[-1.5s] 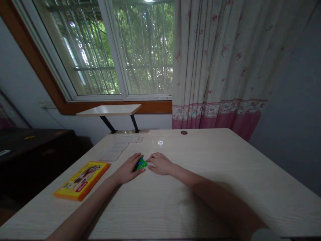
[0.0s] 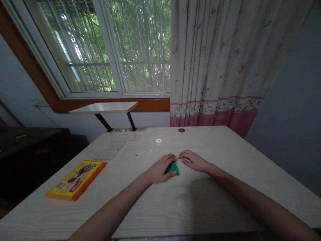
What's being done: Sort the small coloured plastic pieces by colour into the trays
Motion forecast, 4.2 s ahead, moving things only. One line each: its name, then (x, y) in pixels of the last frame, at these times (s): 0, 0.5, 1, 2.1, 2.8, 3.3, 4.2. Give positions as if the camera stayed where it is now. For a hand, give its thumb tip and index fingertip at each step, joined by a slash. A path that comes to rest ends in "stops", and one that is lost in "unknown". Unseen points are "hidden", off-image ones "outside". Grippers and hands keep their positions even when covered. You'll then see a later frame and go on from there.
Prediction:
left hand: (176, 174)/(179, 159) (134, 151)/(134, 152) (137, 154)/(137, 155) (158, 180)/(162, 154) (174, 183)/(173, 157) (180, 181)/(176, 158) (176, 175)/(175, 155)
right hand: (183, 161)/(179, 159) (183, 161)/(179, 159) (183, 161)/(179, 159) (176, 166)/(172, 157) (178, 172)/(172, 165) (182, 176)/(181, 167) (182, 179)/(182, 167)

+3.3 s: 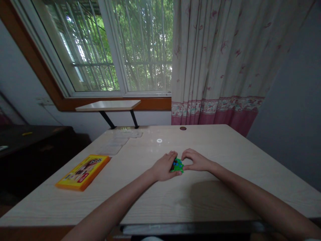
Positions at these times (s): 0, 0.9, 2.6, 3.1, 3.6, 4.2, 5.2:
orange hinged box with picture lid: (84, 171) (84, 171) (157, 137) (157, 139) (161, 141) (160, 143) (160, 140)
left hand: (182, 175)/(178, 154) (178, 169)/(176, 151) (159, 146)/(150, 136) (156, 143)/(155, 141) unknown
right hand: (184, 170)/(182, 162) (184, 173)/(183, 162) (183, 154)/(182, 155) (168, 142)/(167, 142) (168, 148)/(170, 137) (169, 153)/(169, 138) (171, 133)/(171, 133)

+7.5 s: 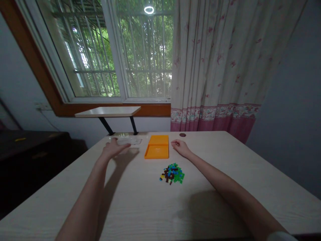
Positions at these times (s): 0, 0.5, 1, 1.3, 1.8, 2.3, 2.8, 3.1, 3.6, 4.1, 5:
clear plastic hinged box: (138, 152) (160, 147) (161, 143) (160, 144) (159, 147) (160, 148) (170, 152) (172, 153) (170, 149) (176, 149) (178, 149)
left hand: (131, 144)/(120, 141) (165, 148)/(157, 141) (159, 145)/(157, 140) (159, 145)/(155, 141) (162, 149)/(156, 145) (162, 150)/(157, 145) (163, 153)/(164, 143) (165, 157)/(165, 140) (165, 152)/(161, 138) (166, 153)/(162, 139) (153, 157)/(149, 156)
right hand: (172, 144)/(171, 143) (160, 160)/(162, 140) (167, 146)/(171, 136) (167, 145)/(167, 137) (164, 150)/(160, 144) (166, 146)/(164, 144) (176, 133)/(173, 137) (173, 144)/(171, 145) (179, 141)/(180, 137) (176, 157)/(177, 142) (183, 159)/(182, 145)

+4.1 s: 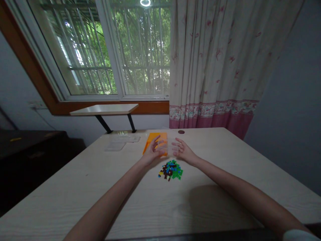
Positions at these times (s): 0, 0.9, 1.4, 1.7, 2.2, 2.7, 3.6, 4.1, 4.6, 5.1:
clear plastic hinged box: (115, 146) (115, 146) (115, 146) (115, 146) (116, 147) (144, 135) (174, 147) (172, 150) stops
left hand: (164, 150)/(160, 136) (151, 154)/(148, 154) (152, 155)/(147, 155) (139, 143)/(134, 141) (124, 147)/(112, 144) (146, 138)/(140, 133) (169, 150)/(168, 145) (174, 157)/(166, 146) (174, 157)/(165, 148) (174, 159)/(165, 149)
right hand: (174, 154)/(176, 138) (181, 156)/(181, 142) (182, 155)/(180, 144) (182, 155)/(180, 144) (181, 155)/(182, 141) (181, 153)/(179, 141) (179, 151)/(180, 144) (179, 157)/(176, 146) (179, 157)/(173, 151) (181, 153)/(175, 150)

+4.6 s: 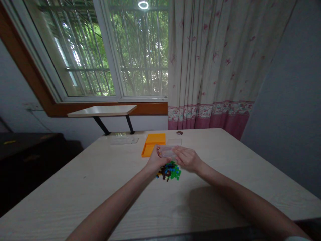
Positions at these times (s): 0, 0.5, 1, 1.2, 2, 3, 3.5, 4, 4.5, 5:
clear plastic hinged box: (168, 152) (168, 154) (176, 159) (175, 159) (185, 142) (191, 144) stops
clear plastic hinged box: (117, 141) (117, 141) (117, 141) (117, 141) (117, 141) (119, 140) (120, 149) (119, 153) (138, 141) (175, 148)
left hand: (172, 158)/(163, 149) (172, 160)/(163, 150) (173, 169)/(167, 152) (172, 168)/(166, 151) (165, 152)/(161, 142) (122, 145)/(121, 139) (122, 154)/(119, 152) (114, 161)/(118, 147) (135, 147)/(138, 138) (174, 155)/(169, 141)
right hand: (177, 158)/(171, 152) (178, 154)/(173, 151) (183, 142)/(181, 145) (183, 142)/(181, 145) (194, 150)/(192, 141) (198, 153)/(198, 146) (197, 153)/(198, 146) (199, 152)/(198, 144) (196, 143)/(193, 138) (182, 156)/(178, 147)

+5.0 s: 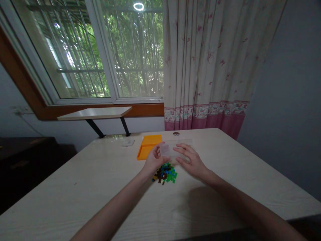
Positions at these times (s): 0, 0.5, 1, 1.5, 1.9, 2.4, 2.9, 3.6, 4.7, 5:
clear plastic hinged box: (170, 151) (166, 155) (175, 161) (177, 167) (173, 153) (195, 140) (203, 146) stops
small clear plastic box: (128, 143) (128, 143) (128, 143) (128, 143) (128, 143) (128, 143) (128, 143) (129, 142) (135, 138) (171, 156)
left hand: (169, 157)/(165, 143) (170, 161)/(166, 148) (169, 168)/(167, 149) (168, 173)/(168, 153) (167, 163)/(160, 149) (164, 157)/(159, 149) (152, 149)/(150, 146) (126, 148)/(127, 141) (137, 138)/(136, 131) (171, 163)/(167, 149)
right hand: (178, 158)/(174, 149) (175, 163)/(167, 155) (187, 143)/(182, 143) (185, 145)/(181, 147) (182, 151)/(179, 151) (202, 140)/(199, 139) (210, 143)/(210, 146) (210, 144)/(209, 144) (191, 146)/(188, 142) (176, 166)/(173, 150)

